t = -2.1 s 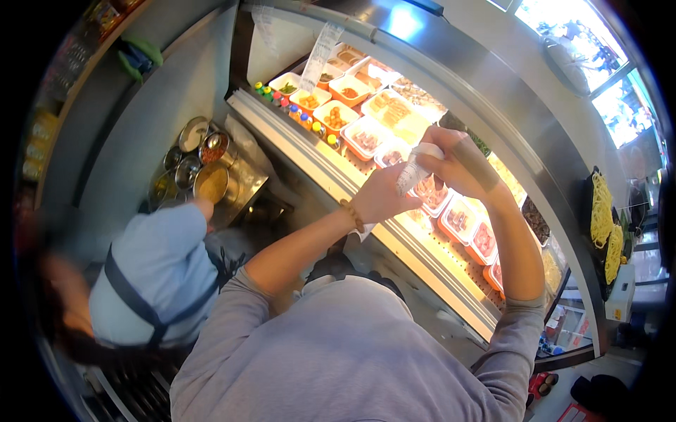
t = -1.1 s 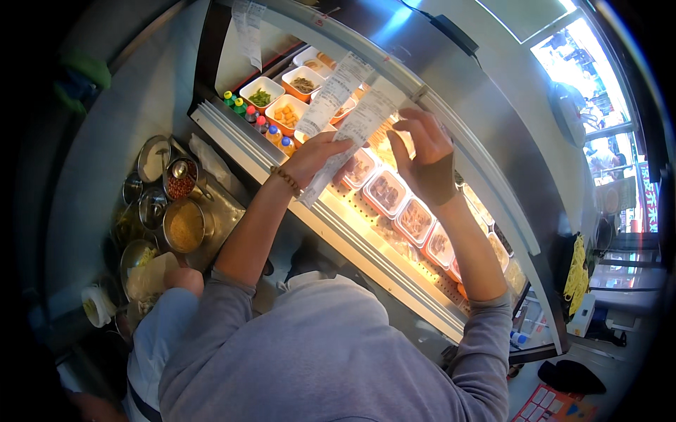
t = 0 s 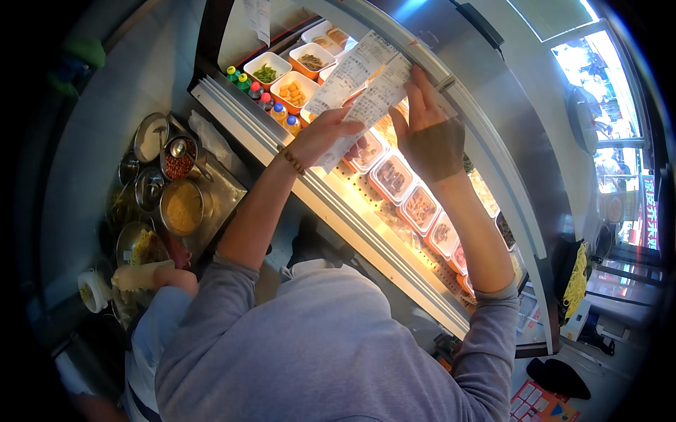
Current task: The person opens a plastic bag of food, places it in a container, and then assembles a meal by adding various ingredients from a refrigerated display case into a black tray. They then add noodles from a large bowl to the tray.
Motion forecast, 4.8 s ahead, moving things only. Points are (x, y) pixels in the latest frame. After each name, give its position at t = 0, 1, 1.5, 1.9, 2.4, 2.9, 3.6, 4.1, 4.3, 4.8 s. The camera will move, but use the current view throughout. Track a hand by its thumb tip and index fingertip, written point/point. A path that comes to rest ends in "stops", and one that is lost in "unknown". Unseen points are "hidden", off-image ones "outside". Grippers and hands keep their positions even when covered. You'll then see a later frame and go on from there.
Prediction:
long white paper receipt: (364, 111) hidden hidden hidden hidden (417, 126) stops
black tray of sliced meat: hidden hidden outside outside outside outside (430, 360) (444, 264) (399, 250) (311, 269)
clear plastic lid: hidden hidden outside outside outside outside (433, 366) (503, 310) (517, 297) (395, 254)
left hand: (363, 123)/(365, 129) (293, 338)/(279, 333) (312, 392)/(304, 390) (298, 414)/(288, 411) outside (305, 394)/(322, 377) (398, 316)/(422, 304) (428, 223)/(454, 224) (383, 216)/(412, 216) (288, 259)/(309, 247)
right hand: (396, 113)/(411, 91) (304, 309)/(298, 304) outside outside outside outside (454, 320)/(466, 313) (573, 321)/(567, 307) (569, 316)/(561, 314) (418, 266)/(422, 262)

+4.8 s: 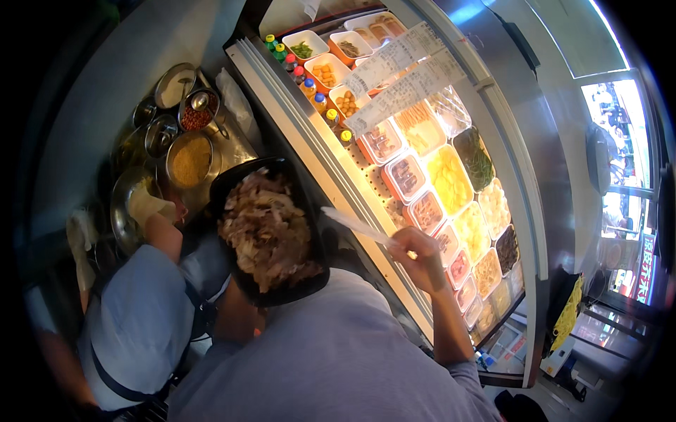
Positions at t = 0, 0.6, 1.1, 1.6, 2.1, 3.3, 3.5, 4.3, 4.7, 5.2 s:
black tray of sliced meat: (269, 232) (261, 332) (263, 304) (276, 287) (319, 262) (242, 62) (287, 24) outside outside outside
clear plastic lid: (364, 230) (278, 253) (252, 199) (211, 256) (225, 306) hidden hidden hidden hidden hidden
left hand: (251, 222)/(274, 212) (239, 319)/(240, 300) (256, 324)/(240, 305) (280, 307)/(258, 289) (333, 277)/(308, 272) (197, 98)/(205, 96) (251, 39)/(247, 40) outside outside outside
right hand: (390, 249)/(395, 246) (298, 225)/(302, 223) (240, 186)/(244, 182) (228, 216)/(224, 217) (228, 276)/(225, 276) (267, 34)/(264, 50) (309, 7)/(306, 22) (414, 68)/(420, 78) (419, 47)/(420, 54) (450, 43)/(446, 43)

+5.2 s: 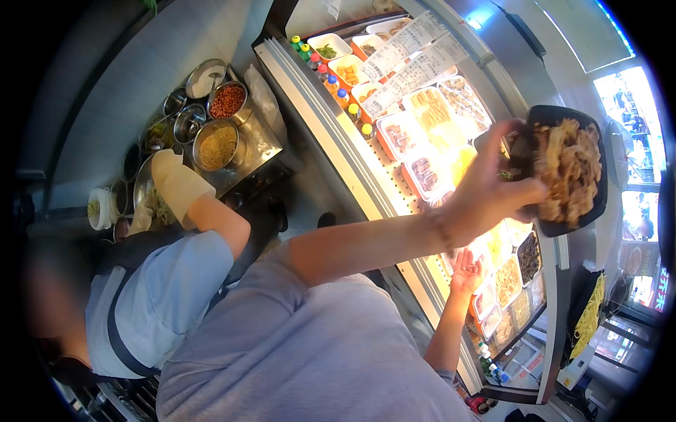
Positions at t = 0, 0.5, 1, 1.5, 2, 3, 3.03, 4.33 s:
black tray of sliced meat: (560, 171) (572, 154) (575, 154) (575, 154) (575, 154) (575, 154) (575, 154) (494, 88)
left hand: (540, 192)/(520, 130) (572, 175)/(535, 118) (477, 247)/(476, 239) (472, 253)/(473, 249) (469, 261)/(471, 256) (503, 237)/(500, 213) (515, 218)/(507, 185) (402, 89)/(426, 82)
right hand: (480, 260)/(476, 256) (500, 280)/(496, 282) (504, 258)/(500, 238) (490, 245)/(480, 222) (499, 243)/(494, 220) (496, 255)/(488, 235) (494, 259)/(487, 239) (471, 306)/(476, 306)

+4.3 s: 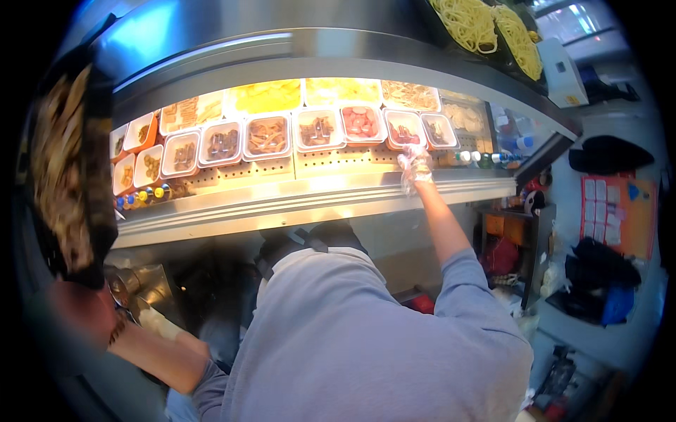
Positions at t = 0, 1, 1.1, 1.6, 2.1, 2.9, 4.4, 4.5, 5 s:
black tray of sliced meat: (70, 169) (311, 178) (315, 176) (331, 168) (373, 155) (338, 173) stops
handful of red sausage slices: hidden (361, 134) (356, 136) (410, 134) (377, 146) (333, 174) stops
left hand: (67, 272)/(71, 230) (299, 228)/(298, 204) (302, 226)/(302, 203) (319, 209)/(312, 187) (353, 180)/(349, 161) (327, 215)/(321, 195) stops
right hand: (400, 156)/(404, 149) (362, 140)/(361, 137) (366, 132)/(366, 128) (403, 124)/(399, 128) (413, 114)/(407, 119) (396, 126)/(394, 126) (389, 127)/(386, 125) stops

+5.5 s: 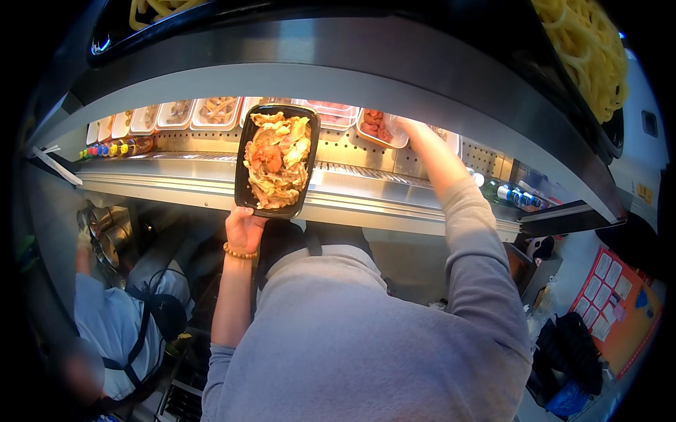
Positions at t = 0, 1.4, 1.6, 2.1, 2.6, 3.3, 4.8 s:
black tray of sliced meat: (277, 160) (278, 160) (283, 158) (294, 152) (315, 143) (275, 159) (277, 154)
handful of red sausage slices: hidden (370, 123) (371, 121) (375, 119) (381, 118) (267, 171) (268, 165)
right hand: (382, 108)/(381, 106) (356, 114)/(357, 111) (357, 114)/(357, 112) unknown

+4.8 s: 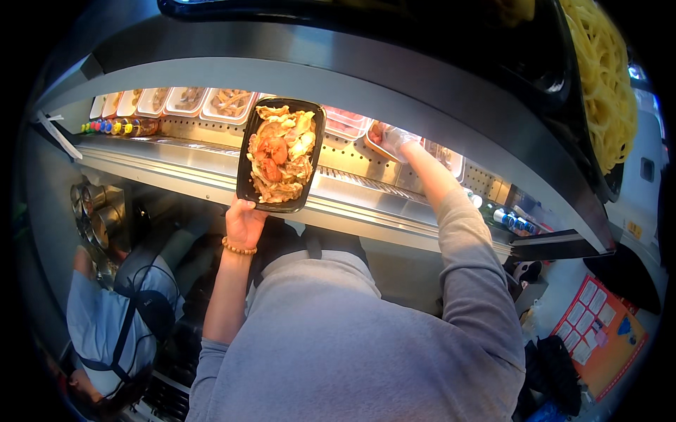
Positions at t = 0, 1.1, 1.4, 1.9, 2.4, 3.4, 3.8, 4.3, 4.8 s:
black tray of sliced meat: (281, 154) (300, 150) (303, 153) (244, 168) (235, 169) (244, 155) (236, 162) (266, 147) (276, 164)
handful of red sausage slices: (380, 133) (362, 141) (308, 165) (249, 183) (241, 185) (253, 168) (248, 175) (280, 151) hidden
handful of yellow potato slices: hidden hidden hidden hidden hidden (350, 57) (341, 76) (337, 127) (292, 149)
left hand: (250, 203)/(257, 177) (266, 195)/(269, 166) (264, 200)/(271, 168) (222, 222)/(226, 193) (218, 224)/(223, 197) (227, 212)/(218, 181) (220, 209)/(214, 178) (245, 179)/(243, 152) (253, 196)/(251, 166)
right hand: (377, 123)/(377, 123) (362, 137)/(355, 131) (366, 119)/(363, 112) (339, 111)/(342, 112) (386, 148)/(392, 149) (339, 59)/(345, 53) (338, 76)/(340, 70) (337, 133)/(330, 112) (301, 140)/(297, 124)

